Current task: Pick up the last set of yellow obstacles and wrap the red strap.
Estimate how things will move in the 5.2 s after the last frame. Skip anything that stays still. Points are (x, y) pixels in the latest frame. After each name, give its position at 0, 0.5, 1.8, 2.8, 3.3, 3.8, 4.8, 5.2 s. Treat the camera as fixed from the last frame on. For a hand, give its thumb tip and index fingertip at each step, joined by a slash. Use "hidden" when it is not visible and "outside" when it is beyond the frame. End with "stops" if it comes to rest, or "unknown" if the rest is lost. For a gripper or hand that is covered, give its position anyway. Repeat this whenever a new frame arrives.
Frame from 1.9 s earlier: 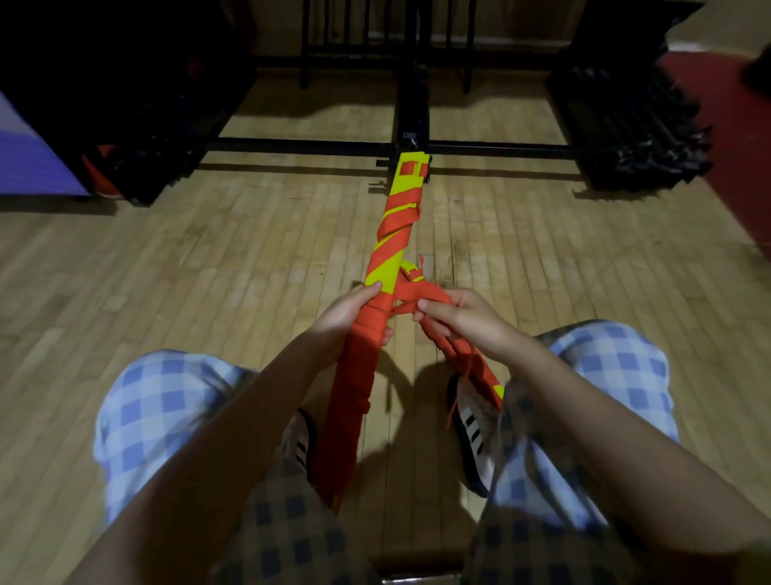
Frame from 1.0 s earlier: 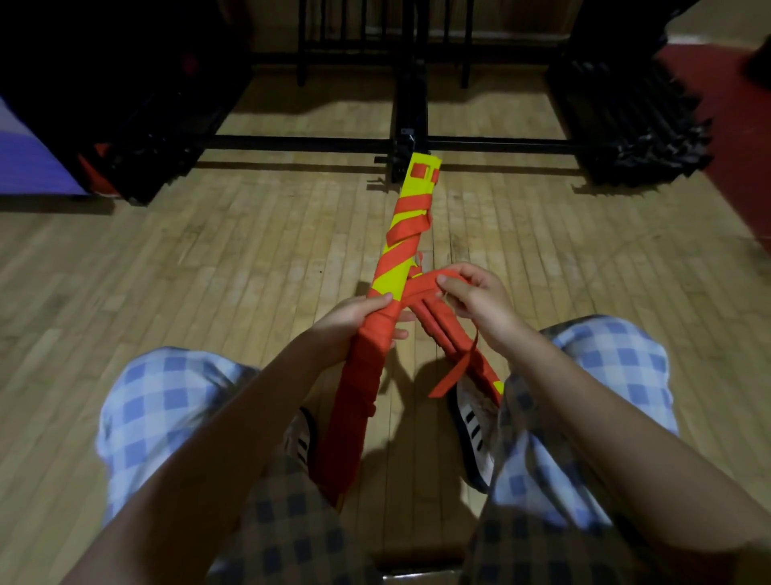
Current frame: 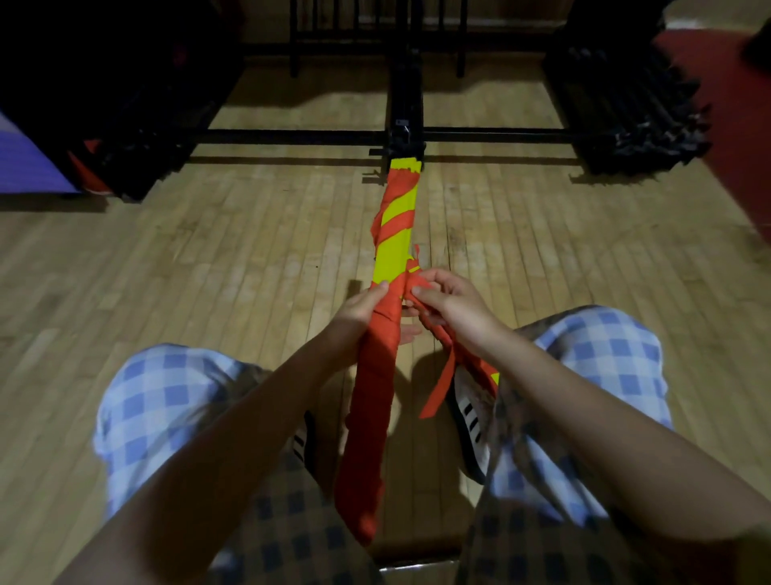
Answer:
yellow slat bundle wrapped in red strap: (384, 323) (400, 313) (385, 322) (393, 323) (392, 330) (399, 324) (406, 319) (409, 325)
left hand: (388, 285)/(408, 296) (394, 286)/(412, 308) (388, 285)/(413, 311) (411, 302)/(411, 322) (395, 291)/(415, 303) (384, 283)/(421, 307) (405, 291)/(416, 300) (404, 278)/(406, 300)
right hand: (413, 289)/(409, 287) (413, 301)/(398, 303) (410, 285)/(409, 302) (410, 299)/(415, 309) (420, 288)/(419, 287) (411, 289)/(417, 296) (435, 274)/(437, 285) (425, 277)/(427, 283)

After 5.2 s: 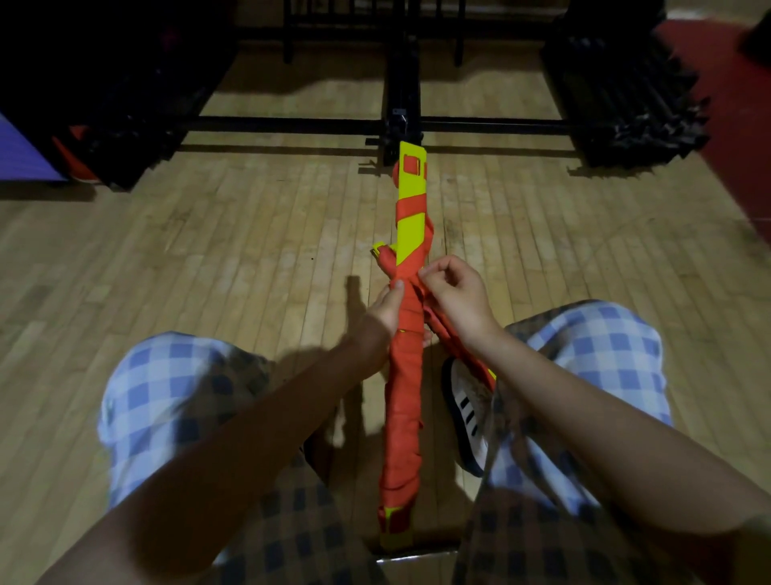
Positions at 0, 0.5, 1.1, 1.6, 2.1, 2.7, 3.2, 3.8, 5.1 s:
left hand: (403, 272)/(404, 294) (401, 278)/(419, 288) (408, 276)/(424, 281) (406, 272)/(419, 272) (405, 276)/(423, 281) (400, 271)/(427, 292) (405, 272)/(428, 294) (412, 267)/(434, 285) (399, 262)/(428, 284)
right hand: (424, 270)/(427, 278) (424, 273)/(428, 290) (424, 260)/(426, 282) (426, 264)/(434, 269) (424, 273)/(436, 279) (418, 279)/(425, 290) (408, 271)/(429, 284) (412, 271)/(423, 284) (427, 267)/(420, 265)

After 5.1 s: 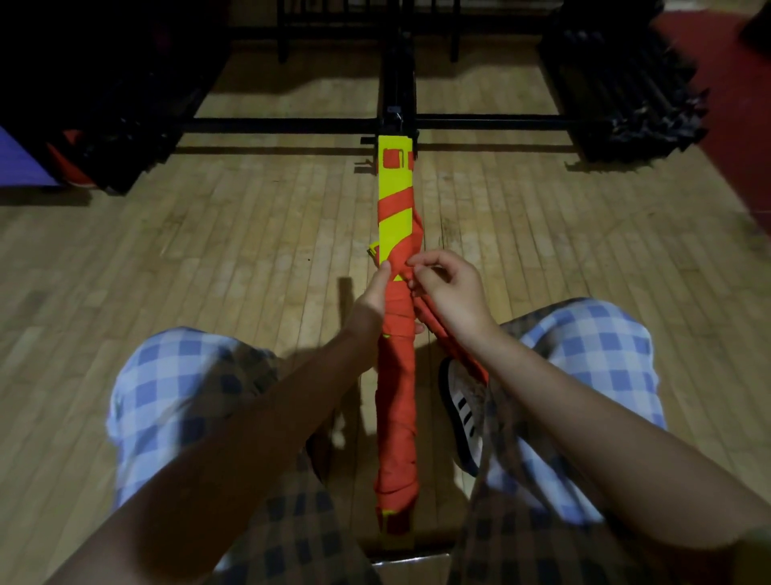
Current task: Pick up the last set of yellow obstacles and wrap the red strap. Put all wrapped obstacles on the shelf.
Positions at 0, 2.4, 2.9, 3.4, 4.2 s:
yellow slat bundle wrapped in red strap: (398, 318) (363, 308) (365, 326) (366, 336) (332, 221)
pair of red-wrapped yellow slat bundles: (435, 326) (435, 326) (435, 326) (432, 289) (389, 167)
left hand: (390, 263)/(419, 285) (361, 264)/(377, 278) unknown
right hand: (419, 268)/(411, 266) (459, 235)/(456, 222) (481, 243)/(474, 249) (433, 333)/(458, 327) (396, 232)/(411, 231)

